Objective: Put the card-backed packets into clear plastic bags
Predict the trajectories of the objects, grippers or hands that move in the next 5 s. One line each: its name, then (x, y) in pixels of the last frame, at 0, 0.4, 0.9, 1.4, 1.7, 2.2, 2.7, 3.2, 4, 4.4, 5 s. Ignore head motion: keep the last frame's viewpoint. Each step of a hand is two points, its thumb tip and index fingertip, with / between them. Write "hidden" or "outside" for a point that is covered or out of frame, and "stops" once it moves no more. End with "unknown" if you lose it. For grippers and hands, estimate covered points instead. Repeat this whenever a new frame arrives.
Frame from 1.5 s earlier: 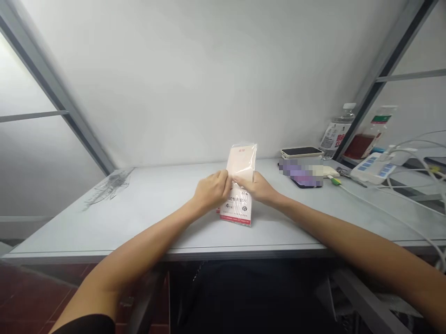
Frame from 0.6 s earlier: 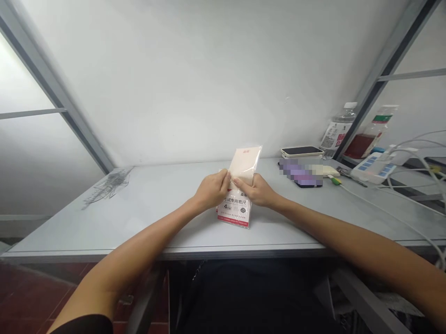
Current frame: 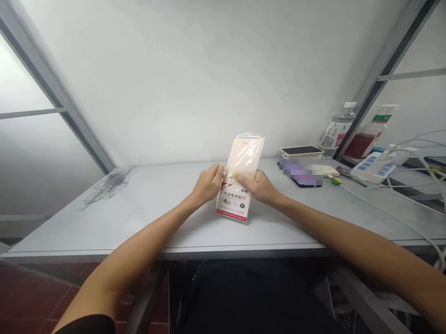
beige and red printed card: (239, 180) (239, 181) (239, 180) (239, 179) (239, 179) (240, 179) (243, 173) (253, 168) (253, 168) (250, 169) (241, 176)
clear plastic snap bag: (240, 178) (240, 179) (240, 177) (240, 177) (240, 176) (241, 176) (245, 171) (255, 165) (255, 165) (251, 166) (242, 173)
left hand: (223, 167)/(221, 180) (218, 165)/(217, 178) (225, 172)/(222, 178) (222, 172)/(219, 175) (223, 172)/(219, 173) (223, 173)/(225, 171) (221, 168)/(223, 166) (217, 172)/(229, 168) (220, 169)/(225, 160) (215, 165)/(220, 165) (218, 163)/(221, 172)
right hand: (235, 176)/(229, 178) (235, 174)/(232, 179) (236, 173)/(234, 178) (237, 172)/(235, 178) (237, 172)/(234, 177) (237, 173)/(234, 177) (241, 170)/(235, 173) (248, 174)/(240, 167) (247, 175)/(240, 168) (245, 174)/(237, 171) (240, 173)/(234, 175)

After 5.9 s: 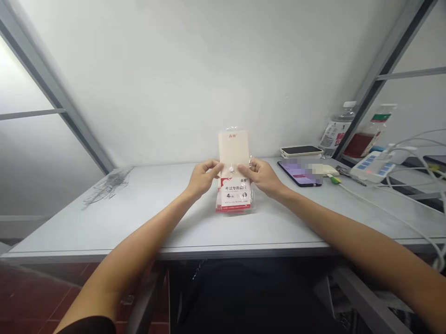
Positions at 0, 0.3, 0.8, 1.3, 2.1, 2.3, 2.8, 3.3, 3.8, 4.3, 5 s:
beige and red printed card: (234, 170) (214, 167) (195, 186) stops
beige and red printed card: (230, 190) (230, 190) (230, 190) (228, 185) (232, 182) (233, 185) (234, 184) (236, 178) (238, 175) (238, 174) (232, 170)
clear plastic snap bag: (237, 170) (251, 169) (269, 186) stops
clear plastic snap bag: hidden (231, 188) (231, 188) (229, 184) (232, 182) (234, 184) (236, 183) (236, 176) (239, 173) (239, 173) (235, 170)
left hand: (223, 164)/(224, 172) (205, 159)/(201, 167) (197, 178)/(190, 182) (218, 189)/(213, 196) (226, 176)/(223, 183) (227, 176)/(223, 185) (226, 173)/(221, 183) (215, 166)/(214, 178) (212, 173)/(223, 169) (226, 170)/(228, 177) (222, 165)/(220, 174)
right hand: (239, 167)/(237, 168) (248, 158)/(253, 162) (262, 177)/(273, 179) (247, 172)/(256, 177) (229, 183)/(231, 188) (229, 181)/(227, 185) (230, 182)/(228, 188) (234, 175)/(229, 177) (236, 169)/(234, 173) (236, 171)/(232, 174) (238, 165)/(240, 175)

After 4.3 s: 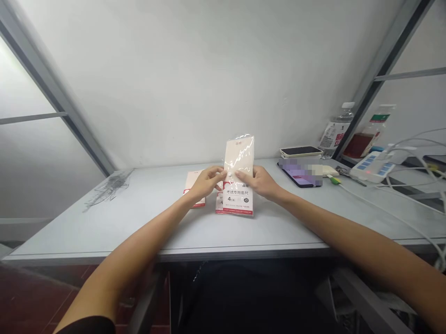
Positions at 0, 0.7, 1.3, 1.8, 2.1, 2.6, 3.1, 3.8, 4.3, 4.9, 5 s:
beige and red printed card: (238, 177) (232, 174) (194, 168) (195, 190) stops
beige and red printed card: (227, 195) (227, 195) (227, 195) (227, 195) (227, 195) (229, 182) (233, 179) (235, 181) (234, 183) (236, 187) (236, 187)
clear plastic snap bag: (239, 175) (235, 173) (267, 172) (272, 186) (271, 190) stops
clear plastic snap bag: hidden hidden (231, 192) (231, 192) (231, 192) (230, 181) (234, 177) (236, 180) (235, 181) (237, 187) (237, 186)
left hand: (227, 173)/(228, 179) (223, 167)/(221, 176) (187, 162)/(186, 163) (202, 177)/(194, 182) (228, 195)/(216, 197) (220, 185)/(215, 192) (230, 177)/(223, 183) (229, 187)/(224, 186) (227, 182)/(222, 188) stops
right hand: (236, 173)/(232, 177) (239, 168)/(240, 177) (261, 164)/(268, 171) (265, 178)/(270, 171) (261, 169)/(263, 164) (238, 176)/(244, 182) (233, 180)/(235, 188) (236, 178)/(241, 189) (234, 184)/(239, 191) (233, 186)/(231, 192) (233, 186)/(232, 192)

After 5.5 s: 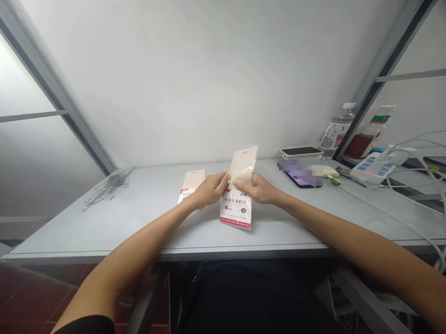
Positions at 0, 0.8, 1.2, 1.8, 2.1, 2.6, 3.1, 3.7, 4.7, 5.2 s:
beige and red printed card: (239, 187) (238, 177) (238, 175) (196, 189) (196, 188) (196, 189) (210, 185) (231, 180) (223, 161) (221, 158)
clear plastic snap bag: (240, 186) (239, 175) (239, 173) (274, 183) (274, 187) (272, 187) (266, 174) (256, 171) (254, 155) (252, 156)
left hand: (230, 177)/(223, 189) (219, 174)/(220, 168) (226, 168)/(225, 176) (187, 181)/(184, 183) (195, 179)/(185, 185) (204, 196)/(190, 193) unknown
right hand: (233, 186)/(232, 192) (236, 176)/(231, 177) (239, 169)/(235, 179) (263, 174)/(270, 180) (266, 170)/(277, 175) (259, 179)/(274, 181) (260, 160)/(269, 167) (257, 153)/(251, 149) (263, 148)/(252, 157) (260, 150)/(250, 162)

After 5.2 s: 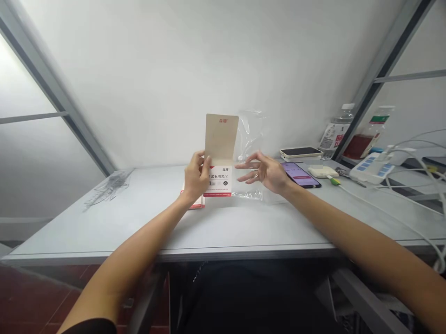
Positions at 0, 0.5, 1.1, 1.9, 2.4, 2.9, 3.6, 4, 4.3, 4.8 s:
beige and red printed card: (220, 158) (218, 156) (219, 158) (223, 165) (223, 166) (225, 168) (227, 168) (232, 174) stops
clear plastic snap bag: (249, 156) (247, 167) (251, 167) (254, 164) (253, 166) (251, 169) (247, 173) (242, 175) (243, 176) (234, 175)
left hand: (211, 159)/(211, 156) (208, 157)/(208, 152) (210, 158)/(210, 153) (215, 161)/(217, 151) (216, 162)/(217, 152) (218, 162)/(219, 153) (220, 163)/(222, 153) (224, 168)/(230, 163) (227, 174)/(230, 181) (226, 174)/(215, 177)
right hand: (258, 150)/(248, 162) (246, 163)/(233, 163) (253, 157)/(238, 153) (253, 156)/(244, 147) (254, 156)/(242, 149) (251, 158)/(239, 154) (245, 164)/(231, 168) (241, 168)/(236, 179) (244, 165)/(241, 179) (239, 170)/(236, 181)

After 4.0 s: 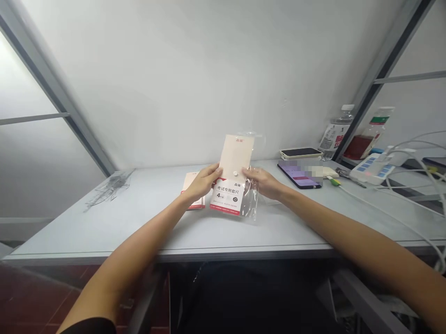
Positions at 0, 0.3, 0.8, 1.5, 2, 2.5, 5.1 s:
beige and red printed card: (232, 175) (234, 177) (233, 176) (233, 179) (236, 173) (234, 176) (232, 197)
clear plastic snap bag: (242, 176) (243, 176) (235, 176) (233, 176) (237, 173) (234, 174) (233, 197)
left hand: (224, 169)/(230, 164) (227, 175)/(230, 182) (226, 175)/(215, 178) (230, 181)/(223, 186) (218, 162)/(226, 179) (229, 174)/(226, 186) (199, 185)/(191, 182)
right hand: (241, 169)/(237, 180) (244, 166)/(241, 180) (239, 171)/(236, 182) (235, 180)/(231, 184) (239, 175)/(235, 180) (236, 180)/(232, 186) (260, 176)/(267, 178)

